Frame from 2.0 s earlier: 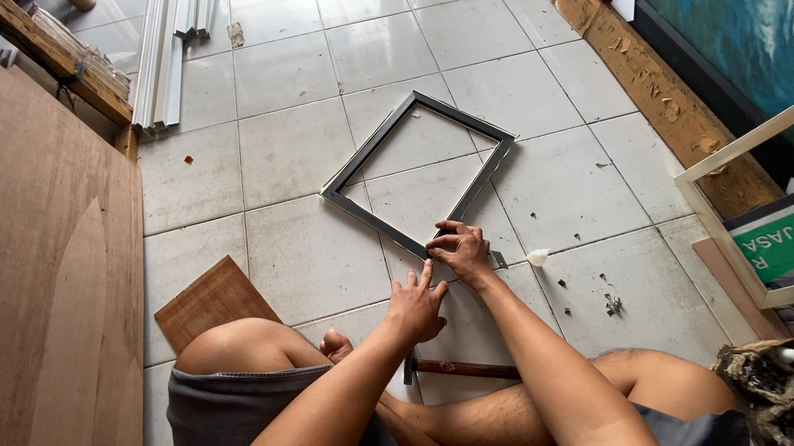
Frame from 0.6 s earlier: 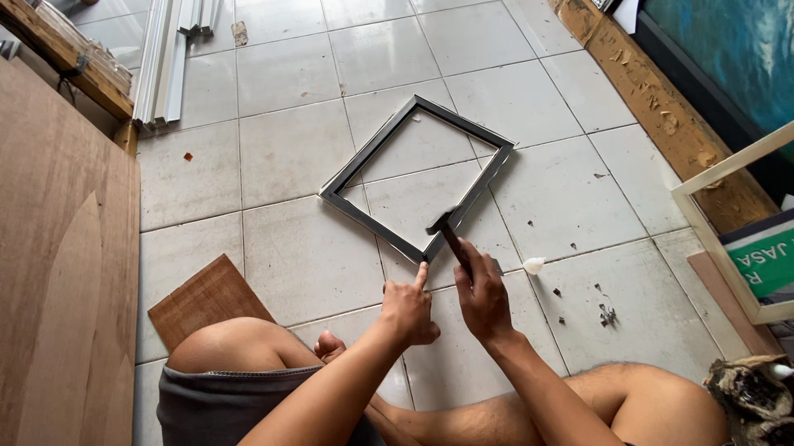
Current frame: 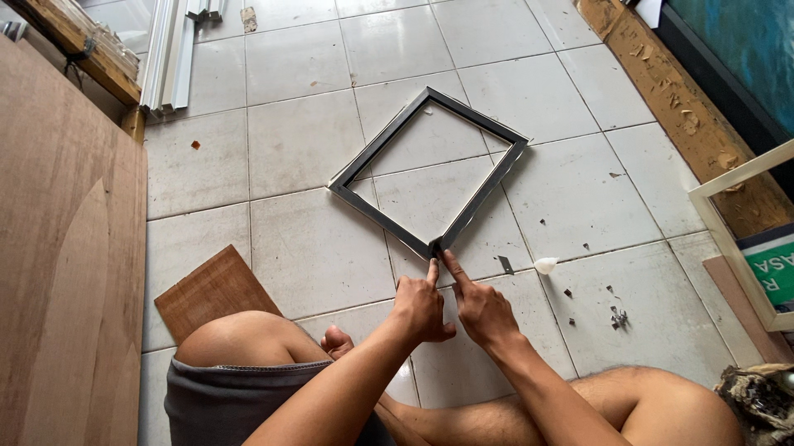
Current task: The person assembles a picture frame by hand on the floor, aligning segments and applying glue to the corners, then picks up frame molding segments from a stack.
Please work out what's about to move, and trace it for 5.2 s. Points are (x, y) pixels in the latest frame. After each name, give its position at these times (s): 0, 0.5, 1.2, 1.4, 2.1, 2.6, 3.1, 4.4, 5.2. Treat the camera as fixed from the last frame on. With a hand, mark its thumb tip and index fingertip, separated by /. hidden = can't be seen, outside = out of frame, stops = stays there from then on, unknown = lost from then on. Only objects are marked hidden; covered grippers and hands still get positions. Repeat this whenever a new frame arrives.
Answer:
wooden-handled hammer: (448, 266) (452, 266) (454, 262) (454, 263) (505, 325) stops
left hand: (454, 331)/(431, 295) (455, 330)/(429, 296) (458, 329)/(431, 294) (458, 331)/(431, 296) (464, 305)/(464, 276) (461, 313)/(457, 276) (455, 319)/(451, 280) (454, 323)/(447, 285) (454, 323)/(445, 285)
right hand: (457, 287)/(442, 253) (458, 286)/(446, 251) (459, 284)/(445, 245) (462, 284)/(447, 247) (558, 218)/(558, 228) (543, 217)/(552, 223) (536, 194)/(531, 194) (507, 238)/(502, 232) (451, 248)/(451, 239)

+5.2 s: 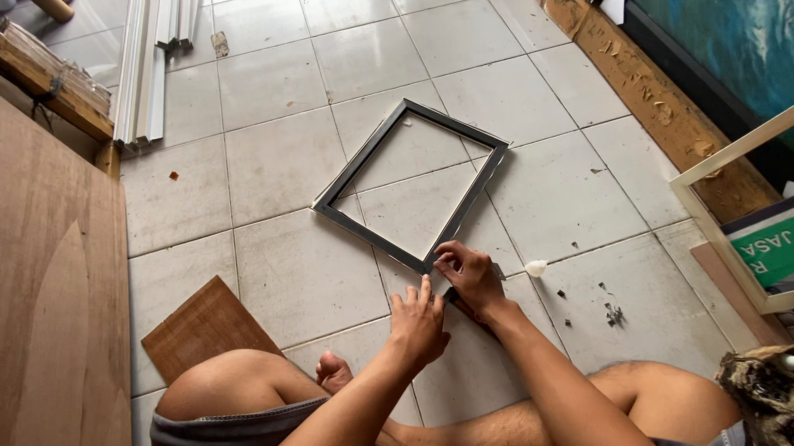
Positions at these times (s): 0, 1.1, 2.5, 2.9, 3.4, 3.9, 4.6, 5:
wooden-handled hammer: (464, 310) (464, 310) (444, 292) (440, 277) (439, 287) (439, 290) (444, 291) (458, 308)
left hand: (448, 339)/(435, 301) (447, 344)/(436, 299) (452, 345)/(435, 300) (453, 342)/(436, 297) (455, 347)/(438, 299) (454, 346)/(435, 300) (453, 347)/(434, 301) (435, 324)/(429, 292)
right hand: (437, 264)/(436, 255) (433, 269)/(427, 237) (451, 303)/(435, 274) (445, 294)/(433, 258) (447, 306)/(434, 269) (446, 302)/(433, 269) (448, 299)/(441, 263) (459, 296)/(466, 315)

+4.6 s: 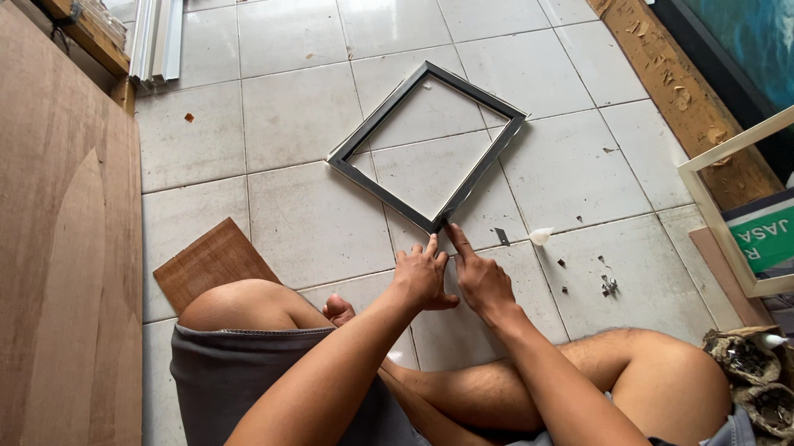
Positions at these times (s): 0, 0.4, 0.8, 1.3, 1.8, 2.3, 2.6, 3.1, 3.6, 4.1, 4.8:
rectangular picture frame: (428, 145) (428, 145) (430, 144) (424, 158) (433, 163) (454, 120) (559, 180) outside outside outside outside
wooden-handled hammer: (457, 242) (467, 262) (477, 293) (481, 294) (481, 294) (481, 294) (481, 294) (481, 294) (481, 294) (481, 294) hidden
left hand: (456, 302)/(441, 259) (441, 280)/(437, 250) (420, 243)/(423, 227) (423, 240)/(420, 226) (428, 242)/(422, 231) (357, 130)/(364, 146) (434, 170)/(437, 177) (688, 230)/(681, 194) (627, 249)/(627, 232) (585, 229)/(576, 184) (269, 179)/(234, 135)
right hand: (458, 253)/(453, 220) (467, 254)/(471, 274) (461, 262)/(464, 273) (461, 244)/(457, 258) (454, 250)/(449, 260) (510, 199)/(526, 201) (616, 207)/(612, 211) outside outside (659, 200)/(656, 181) (245, 192)/(274, 176)

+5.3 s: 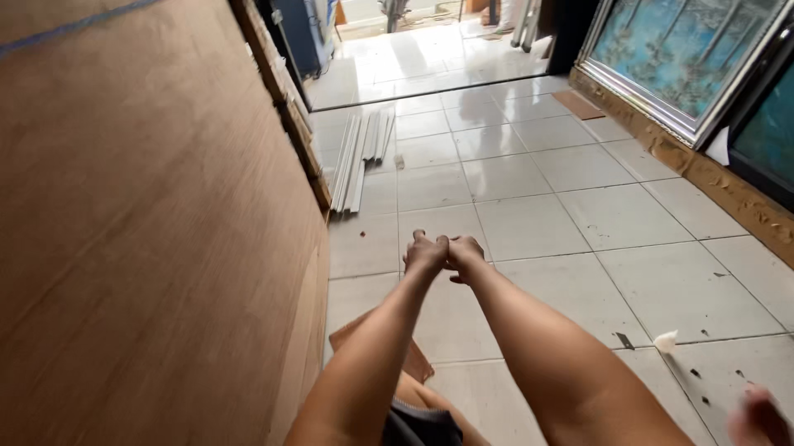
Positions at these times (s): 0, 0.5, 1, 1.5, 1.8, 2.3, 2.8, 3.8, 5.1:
bundle of long white molding strips: (350, 165) (350, 165) (350, 165) (350, 165) (355, 170) (354, 183) (354, 197) (327, 240) (327, 240)
bundle of short white molding strips: (378, 136) (378, 136) (378, 136) (378, 136) (378, 136) (378, 136) (378, 136) (378, 136) (357, 102)
left hand: (441, 238)/(422, 234) (494, 191)/(469, 185) (385, 205)/(367, 197) (361, 202)/(342, 186) (354, 205)/(338, 207) (355, 236)/(354, 238) (355, 267)/(344, 263) (356, 199)/(347, 193) (372, 166)/(362, 162)
right hand: (441, 239)/(448, 242) (501, 196)/(502, 205) (393, 190)/(395, 189) (359, 188)/(364, 188) (354, 186)/(364, 189) (356, 207)/(367, 207) (351, 236)/(364, 247) (362, 175)/(363, 176) (365, 153)/(376, 133)

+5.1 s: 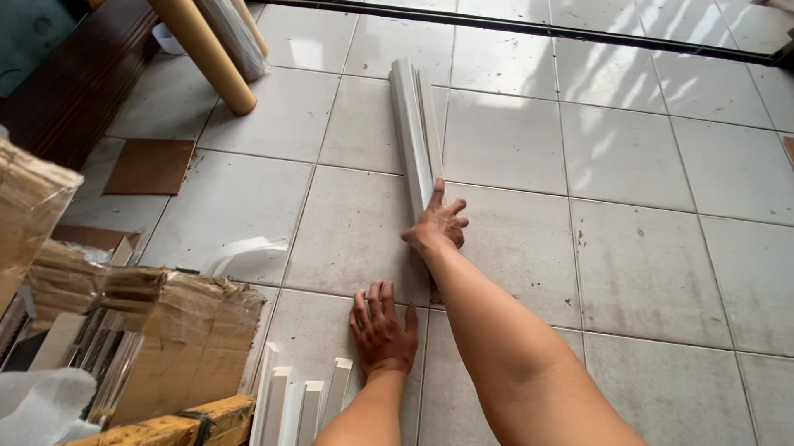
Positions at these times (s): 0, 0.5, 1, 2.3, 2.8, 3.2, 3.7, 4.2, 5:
bundle of long white molding strips: (298, 403) (298, 403) (298, 403) (298, 403) (298, 403) (298, 403) (298, 403) outside outside
bundle of short white molding strips: (418, 142) (420, 198) outside hidden hidden hidden hidden hidden outside
left hand: (410, 306)/(388, 283) (397, 304)/(391, 285) (413, 413)/(362, 369) outside outside unknown
right hand: (400, 234)/(441, 179) (420, 267)/(449, 217) outside outside outside outside outside outside outside

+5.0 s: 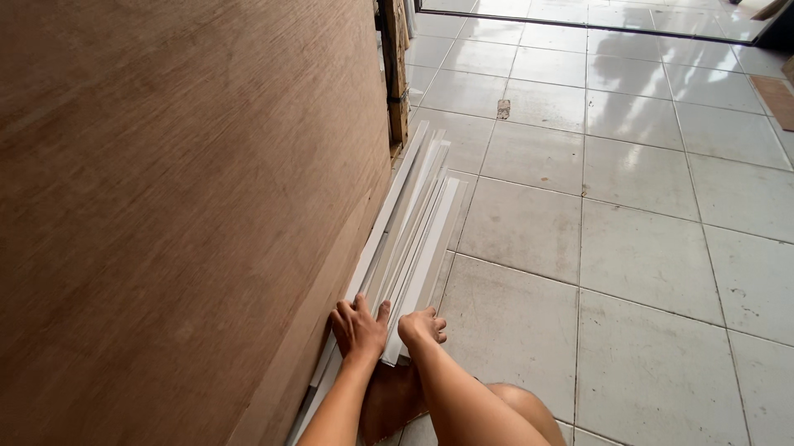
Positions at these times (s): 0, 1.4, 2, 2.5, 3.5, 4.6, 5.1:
bundle of long white molding strips: (385, 254) (392, 296) stops
bundle of short white molding strips: (426, 260) (425, 278) stops
single white molding strip: hidden hidden hidden hidden (354, 283) (511, 273) (538, 264)
left hand: (387, 302)/(362, 298) outside/(704, 437) (574, 443)/(571, 422) (605, 360)/(600, 352) (323, 346)/(319, 335) (550, 335)/(539, 336) (594, 345)/(553, 332)
right hand: (413, 318)/(430, 316) (712, 401)/(667, 387) outside (595, 390)/(575, 373) (337, 311)/(333, 317) outside/(603, 416) (615, 413)/(615, 391)

